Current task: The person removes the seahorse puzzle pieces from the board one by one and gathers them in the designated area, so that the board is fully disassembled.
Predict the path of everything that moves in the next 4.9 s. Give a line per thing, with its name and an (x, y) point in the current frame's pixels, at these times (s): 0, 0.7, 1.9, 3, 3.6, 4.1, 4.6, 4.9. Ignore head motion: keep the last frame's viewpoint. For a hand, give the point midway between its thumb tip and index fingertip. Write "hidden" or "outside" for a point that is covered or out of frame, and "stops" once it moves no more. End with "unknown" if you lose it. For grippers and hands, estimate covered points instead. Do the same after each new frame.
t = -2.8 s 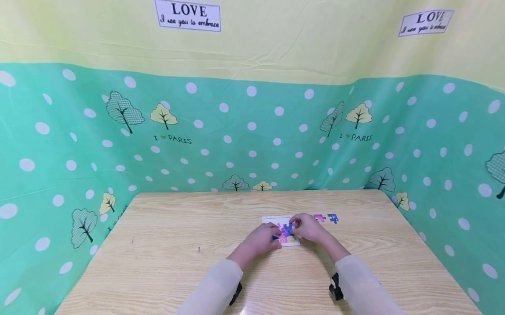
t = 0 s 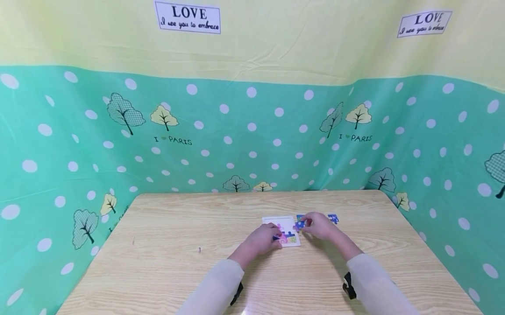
blue puzzle piece: (301, 225) (312, 225) (330, 228) (340, 228) stops
right hand: (300, 228) (313, 228) (332, 229) (343, 229) stops

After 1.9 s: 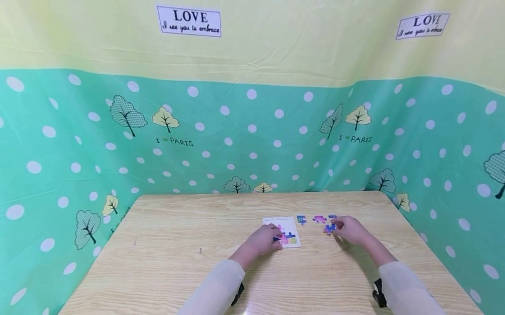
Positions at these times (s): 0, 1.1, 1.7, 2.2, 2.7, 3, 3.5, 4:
right hand: (332, 230) (344, 230) stops

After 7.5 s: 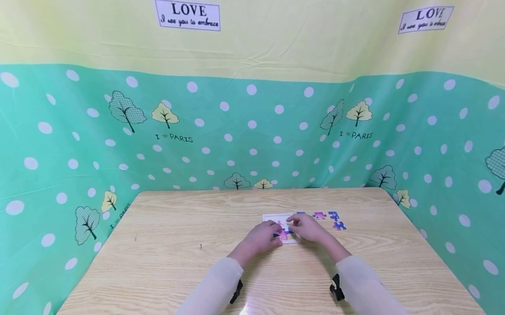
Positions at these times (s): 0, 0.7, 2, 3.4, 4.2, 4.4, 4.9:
left hand: (279, 238) (270, 238) stops

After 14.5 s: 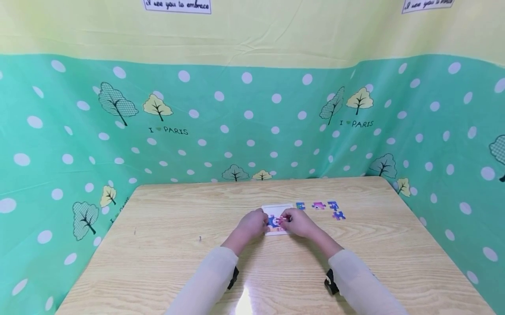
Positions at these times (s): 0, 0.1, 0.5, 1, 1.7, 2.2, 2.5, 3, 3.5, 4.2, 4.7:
pink and white puzzle piece: (280, 220) (280, 219) (280, 215) (282, 214) (287, 212) (294, 211) (299, 211) (308, 212) (316, 214) (321, 216) (321, 216)
right hand: (278, 225) (278, 224) (278, 221) (279, 214) (284, 211) (291, 210) (297, 210) (306, 210) (313, 212) (320, 213) (322, 214)

